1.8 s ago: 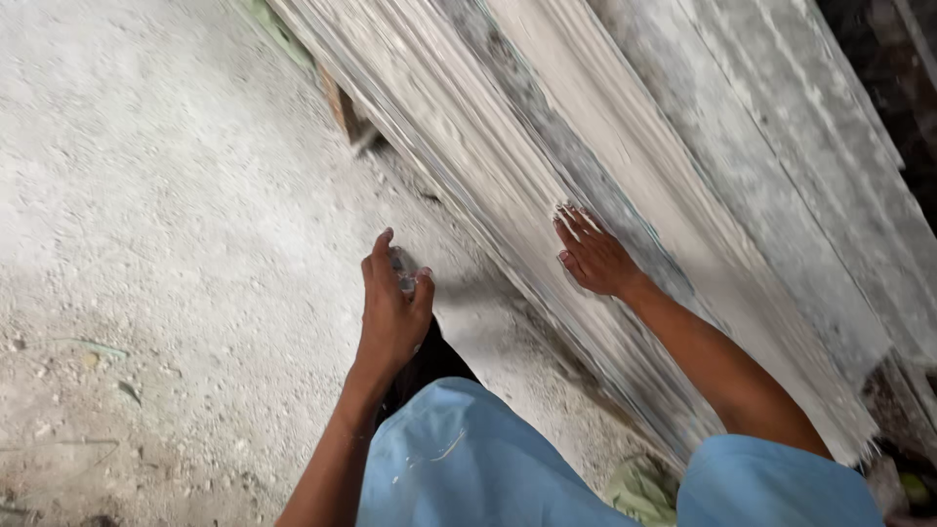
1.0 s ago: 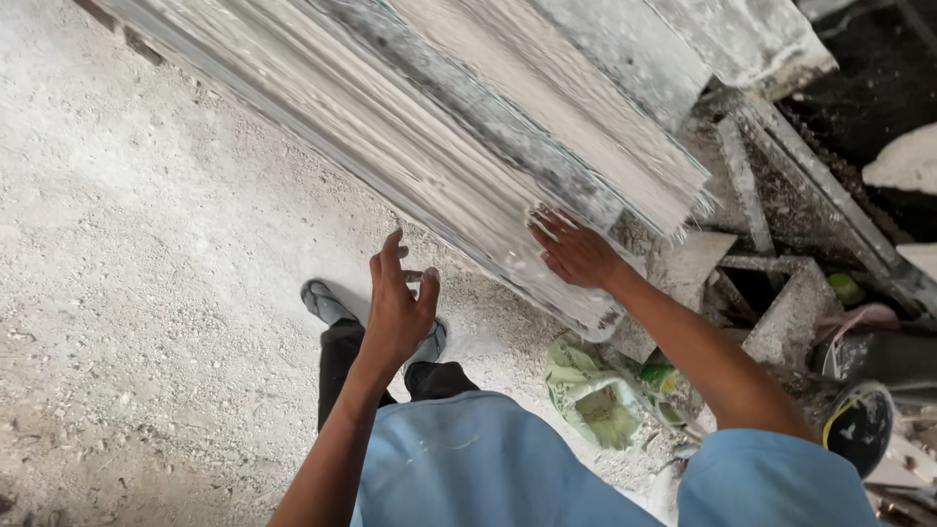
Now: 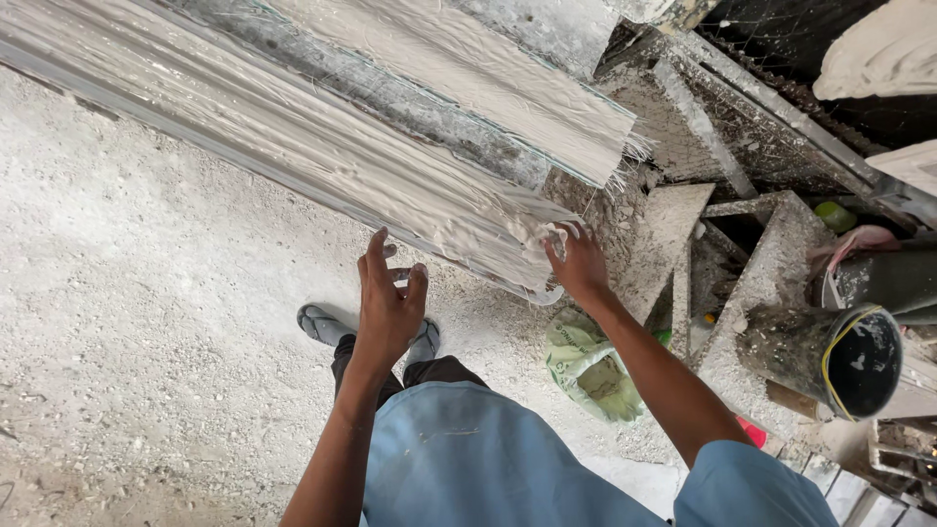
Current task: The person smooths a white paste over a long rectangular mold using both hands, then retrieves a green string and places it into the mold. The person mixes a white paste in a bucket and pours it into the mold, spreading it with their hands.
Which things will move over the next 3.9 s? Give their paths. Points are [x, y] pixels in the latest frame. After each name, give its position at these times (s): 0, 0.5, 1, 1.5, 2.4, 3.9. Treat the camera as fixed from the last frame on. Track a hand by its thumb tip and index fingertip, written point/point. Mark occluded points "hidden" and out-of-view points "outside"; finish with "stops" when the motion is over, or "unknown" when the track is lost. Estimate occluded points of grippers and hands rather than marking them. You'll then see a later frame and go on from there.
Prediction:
left hand: [420, 268]/[382, 227] [423, 278]/[387, 238] [423, 280]/[385, 242] [379, 289]/[335, 259] [162, 255]/[108, 238] outside
right hand: [549, 243]/[559, 225] [563, 257]/[563, 242] [567, 246]/[572, 233] [500, 217]/[502, 180] [221, 154]/[192, 96] outside

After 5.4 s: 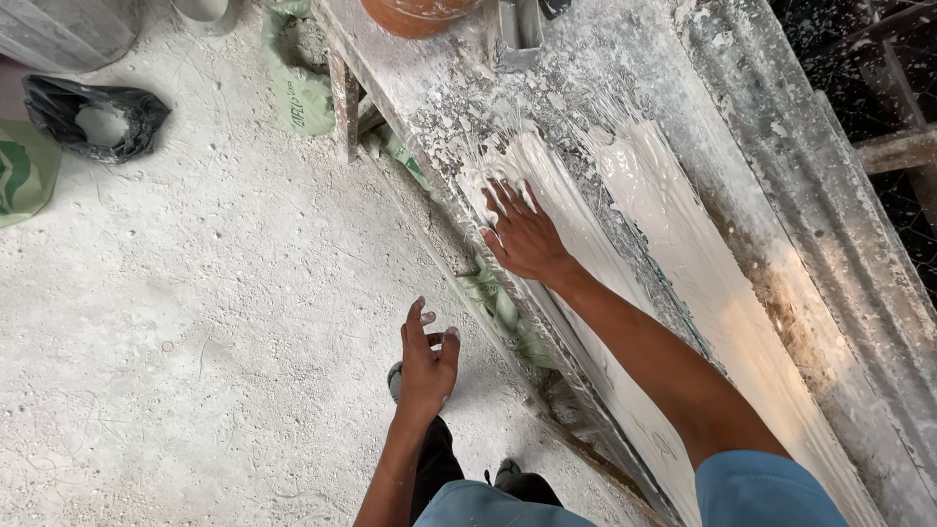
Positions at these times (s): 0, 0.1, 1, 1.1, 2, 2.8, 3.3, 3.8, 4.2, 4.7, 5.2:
left hand: [450, 331]/[420, 297] [452, 328]/[423, 295] outside/[504, 500] outside outside outside outside outside outside outside outside
right hand: [484, 227]/[494, 199] [482, 224]/[493, 190] [578, 468]/[580, 429] [607, 520]/[607, 481] outside outside outside outside outside outside outside

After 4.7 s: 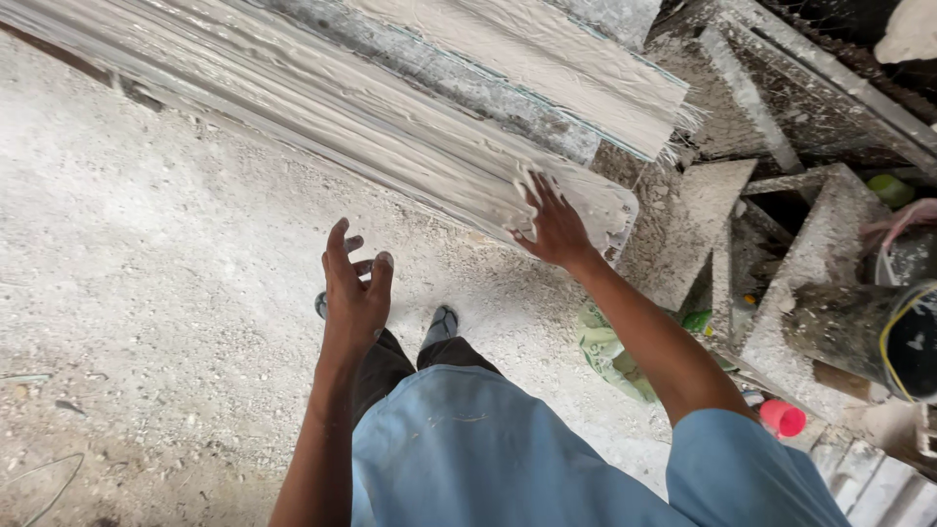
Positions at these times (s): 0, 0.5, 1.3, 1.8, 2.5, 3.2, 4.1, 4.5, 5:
left hand: [384, 259]/[341, 221] [320, 261]/[272, 234] [306, 276]/[256, 248] [124, 260]/[75, 240] outside outside outside outside outside
right hand: [509, 230]/[520, 178] [488, 113]/[500, 111] [428, 221]/[451, 148] [223, 157]/[222, 66] outside outside outside outside outside

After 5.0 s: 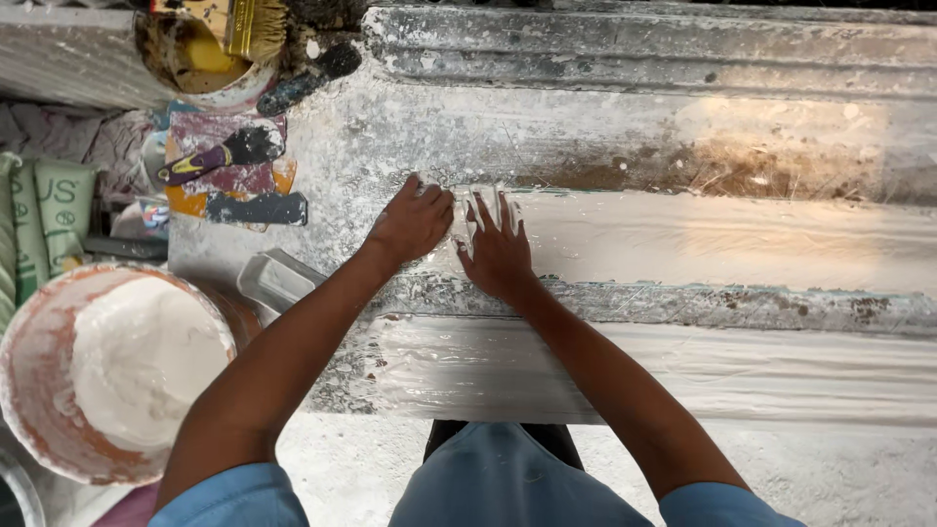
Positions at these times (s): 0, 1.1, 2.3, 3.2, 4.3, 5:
left hand: [439, 226]/[441, 211] [641, 209]/[688, 212] outside outside outside outside
right hand: [464, 252]/[479, 225] [680, 259]/[716, 236] outside outside outside outside

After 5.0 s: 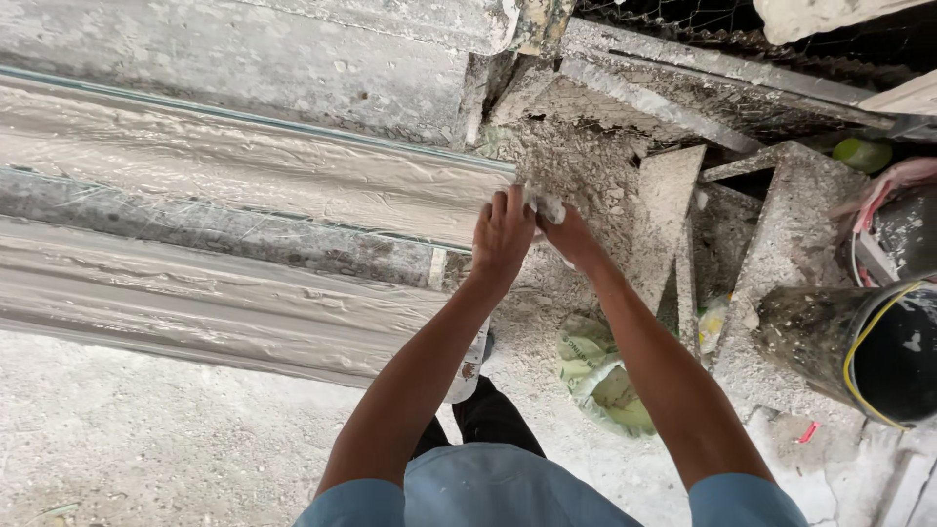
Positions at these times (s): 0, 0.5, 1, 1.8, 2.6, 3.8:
left hand: [524, 228]/[514, 216] [489, 212]/[486, 208] [496, 247]/[490, 216] [448, 247]/[451, 247] [298, 231]/[278, 216] outside
right hand: [532, 214]/[528, 216] [513, 234]/[516, 197] [510, 227]/[507, 202] [515, 222]/[503, 186] [289, 186]/[255, 152] outside

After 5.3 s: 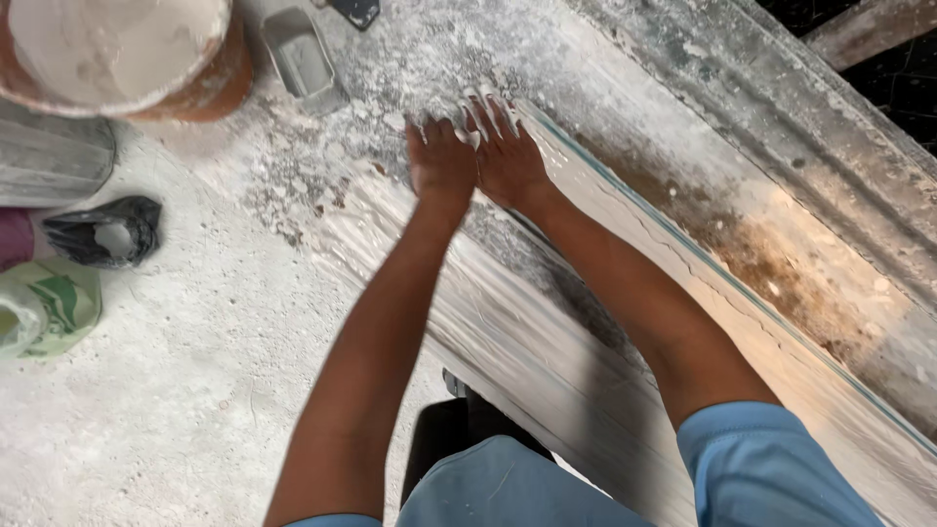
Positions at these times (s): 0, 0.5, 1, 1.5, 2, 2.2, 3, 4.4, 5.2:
left hand: [459, 164]/[452, 137] [477, 49]/[464, 19] [421, 156]/[432, 126] [446, 228]/[446, 206] [536, 434]/[540, 394] outside outside outside outside
right hand: [465, 164]/[470, 116] [561, 88]/[577, 83] [528, 166]/[554, 145] [516, 166]/[558, 146] [725, 361]/[760, 341] [827, 460]/[855, 439] outside outside outside

